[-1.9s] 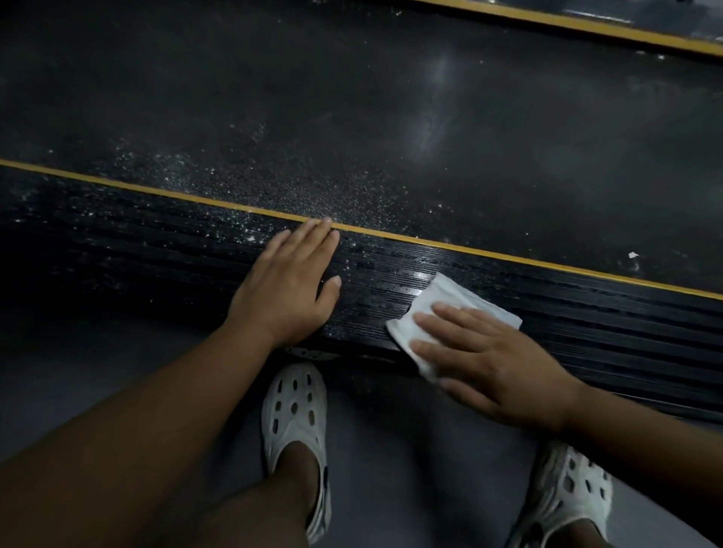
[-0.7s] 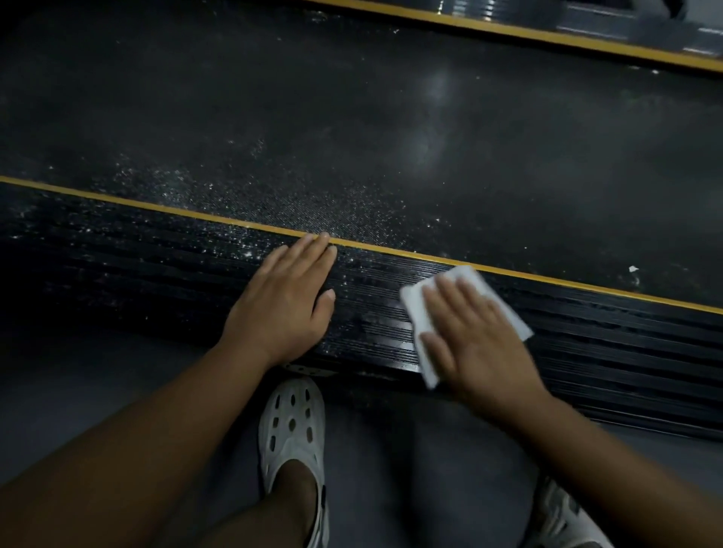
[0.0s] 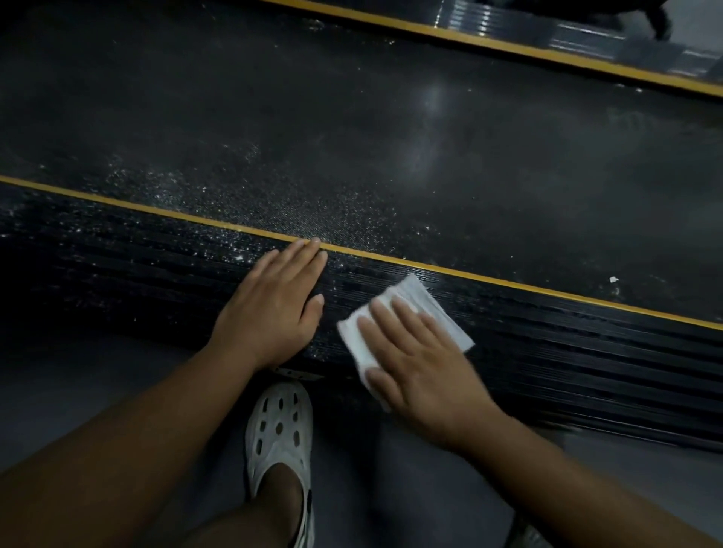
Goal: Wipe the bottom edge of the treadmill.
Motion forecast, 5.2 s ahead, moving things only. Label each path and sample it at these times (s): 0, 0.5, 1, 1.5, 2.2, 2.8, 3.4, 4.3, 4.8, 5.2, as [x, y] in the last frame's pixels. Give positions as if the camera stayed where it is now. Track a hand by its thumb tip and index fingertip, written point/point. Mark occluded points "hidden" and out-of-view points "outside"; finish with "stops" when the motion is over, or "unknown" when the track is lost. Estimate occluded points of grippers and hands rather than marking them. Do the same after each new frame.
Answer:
white cleaning wipe: [401, 333] [412, 314] [408, 315] [439, 348] [388, 326] [386, 297] [423, 328] [406, 294] [364, 292] [358, 299]
left hand: [321, 290]/[322, 245] [321, 292]/[322, 246] [321, 291]/[322, 244] [321, 291]/[322, 245] [322, 293]/[322, 249] [320, 293]/[322, 248] [320, 284]/[321, 241] [287, 300]/[286, 254] stops
right hand: [373, 364]/[371, 319] [377, 345]/[386, 330] [427, 283]/[423, 280] [386, 367]/[396, 323] [346, 335]/[347, 291] [349, 296]/[366, 256] [386, 339]/[391, 292] [371, 297]/[380, 255] [327, 297]/[337, 253] [324, 299]/[330, 259]

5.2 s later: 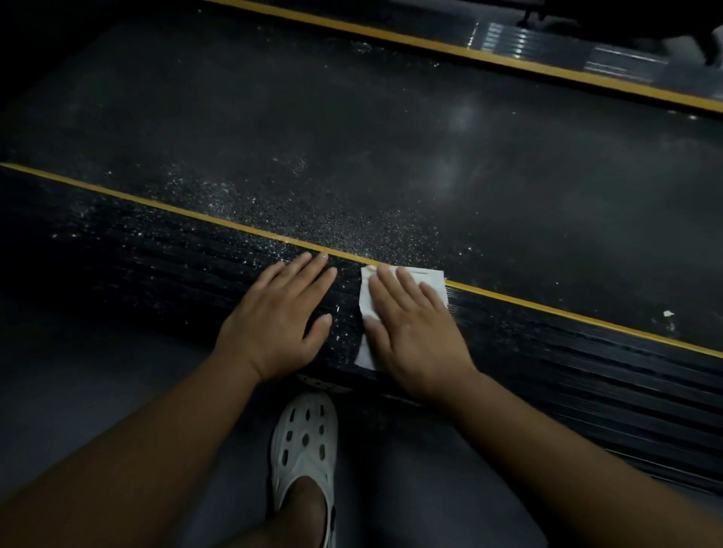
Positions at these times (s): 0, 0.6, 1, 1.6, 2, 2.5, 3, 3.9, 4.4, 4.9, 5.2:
white cleaning wipe: [401, 316] [436, 316] [434, 311] [409, 320] [405, 322] [423, 316] [393, 304] [397, 300] [411, 355] [422, 305] [405, 338]
right hand: [369, 315]/[373, 274] [406, 319]/[405, 280] [402, 311]/[404, 274] [387, 332]/[383, 300] [382, 326]/[392, 287] [402, 319]/[406, 281] [379, 306]/[384, 278] [391, 316]/[382, 287] [403, 396]/[394, 345] [399, 312]/[410, 271] [390, 374]/[390, 326]

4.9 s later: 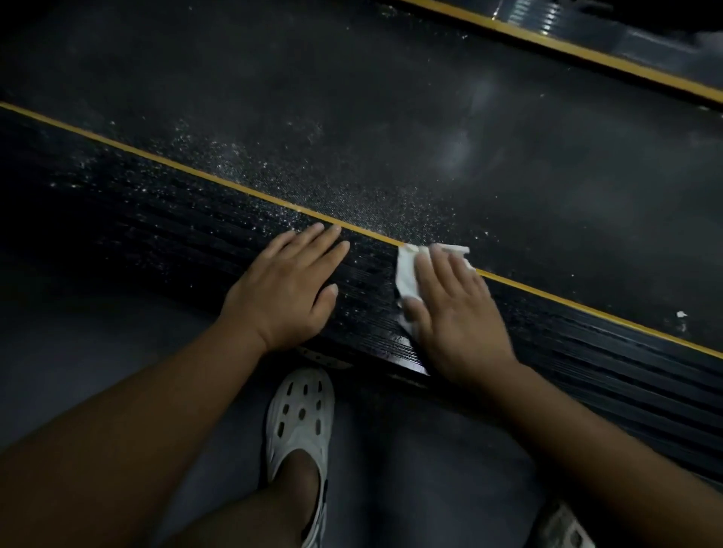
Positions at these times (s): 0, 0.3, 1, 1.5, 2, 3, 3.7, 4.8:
white cleaning wipe: [435, 287] [416, 319] [383, 307] [358, 303] [402, 303] [383, 317] [349, 292] [361, 296]
left hand: [335, 285]/[341, 240] [332, 286]/[339, 243] [334, 286]/[342, 243] [294, 271]/[297, 226] stops
right hand: [412, 292]/[425, 252] [399, 354]/[401, 306] [366, 324]/[366, 286] [337, 345]/[338, 300] [380, 307]/[383, 269] [363, 335]/[365, 295] [319, 293]/[344, 261] [335, 300]/[353, 262]

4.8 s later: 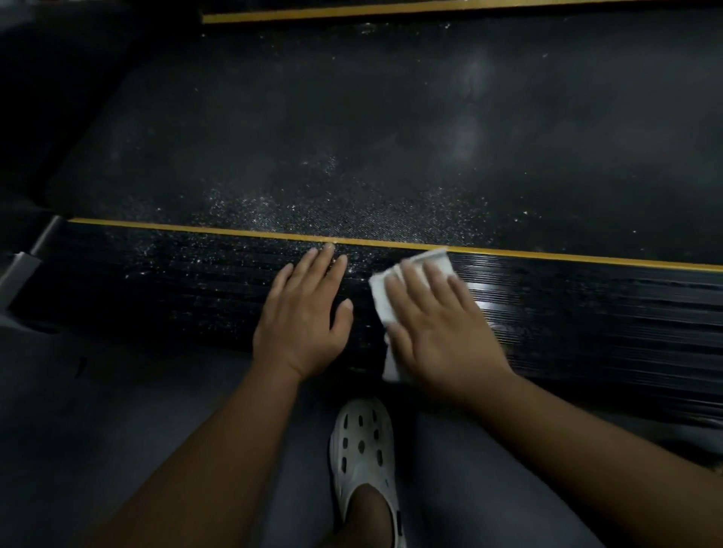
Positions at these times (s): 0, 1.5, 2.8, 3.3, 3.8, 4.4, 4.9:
white cleaning wipe: [416, 307] [410, 289] [457, 343] [469, 335] [423, 300] [458, 332] [399, 322]
left hand: [347, 298]/[339, 254] [346, 299]/[338, 255] [381, 319]/[377, 267] [370, 320]/[368, 273] [350, 316]/[344, 271] stops
right hand: [392, 318]/[399, 276] [391, 291]/[384, 249] [446, 366]/[429, 323] [459, 364]/[439, 328] [397, 307]/[400, 266] [447, 362]/[437, 315] [381, 375]/[374, 320]

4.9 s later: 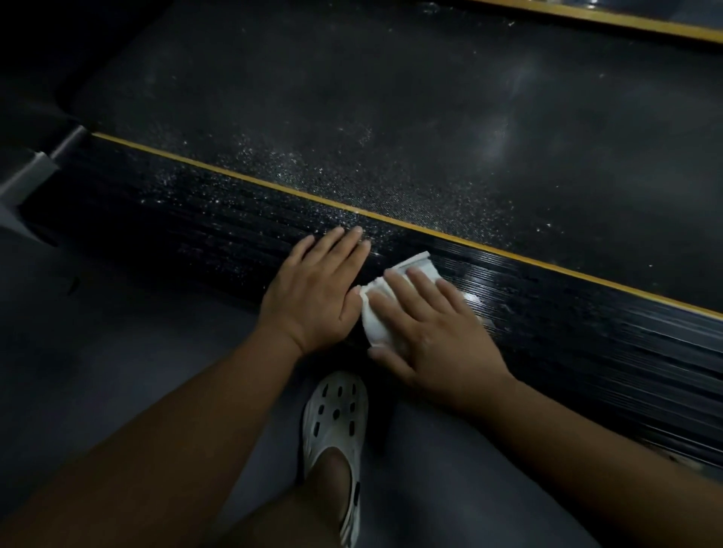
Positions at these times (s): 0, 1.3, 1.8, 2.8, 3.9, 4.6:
white cleaning wipe: [404, 303] [455, 293] [424, 277] [510, 326] [554, 354] [521, 317]
left hand: [357, 286]/[359, 244] [357, 287]/[358, 243] [358, 288]/[360, 244] [359, 288]/[360, 244] [469, 320]/[469, 270] [467, 321]/[469, 269]
right hand: [377, 349]/[380, 297] [428, 295]/[437, 259] [392, 274]/[410, 238] [484, 334]/[493, 290] [528, 364]/[535, 319] [501, 329]/[490, 277]

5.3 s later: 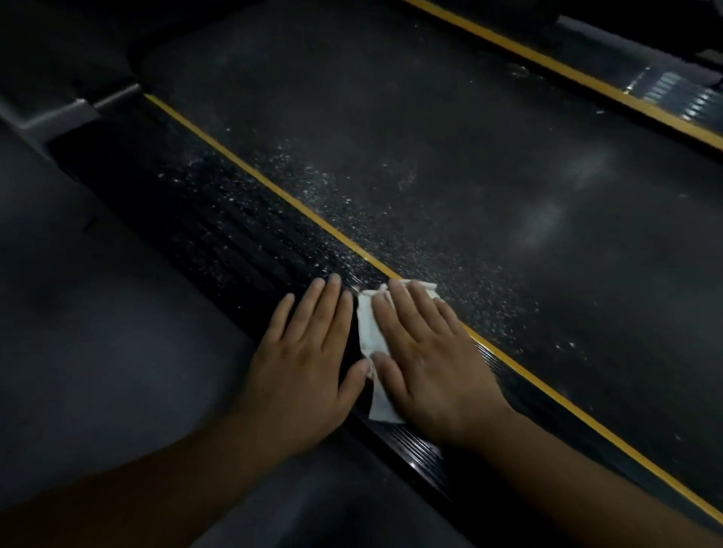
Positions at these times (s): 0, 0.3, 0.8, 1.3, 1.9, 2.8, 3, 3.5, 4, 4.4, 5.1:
white cleaning wipe: [402, 342] [385, 331] [356, 308] [374, 363] [362, 313] [342, 308] [377, 322] [370, 334] [378, 313] [369, 298] [347, 295]
left hand: [360, 357]/[338, 296] [333, 346]/[305, 291] [325, 347]/[285, 311] [334, 378]/[290, 314] [328, 371]/[297, 324] [343, 372]/[297, 315] [342, 383]/[297, 307] [332, 379]/[295, 310] [316, 353]/[284, 303] stops
right hand: [380, 349]/[385, 296] [367, 335]/[362, 286] [337, 317]/[336, 262] [361, 381]/[337, 333] [342, 319]/[335, 272] [328, 337]/[312, 280] [367, 333]/[348, 287] [381, 382]/[365, 357] [381, 335]/[363, 297] [377, 324]/[352, 292] [351, 336]/[322, 308]

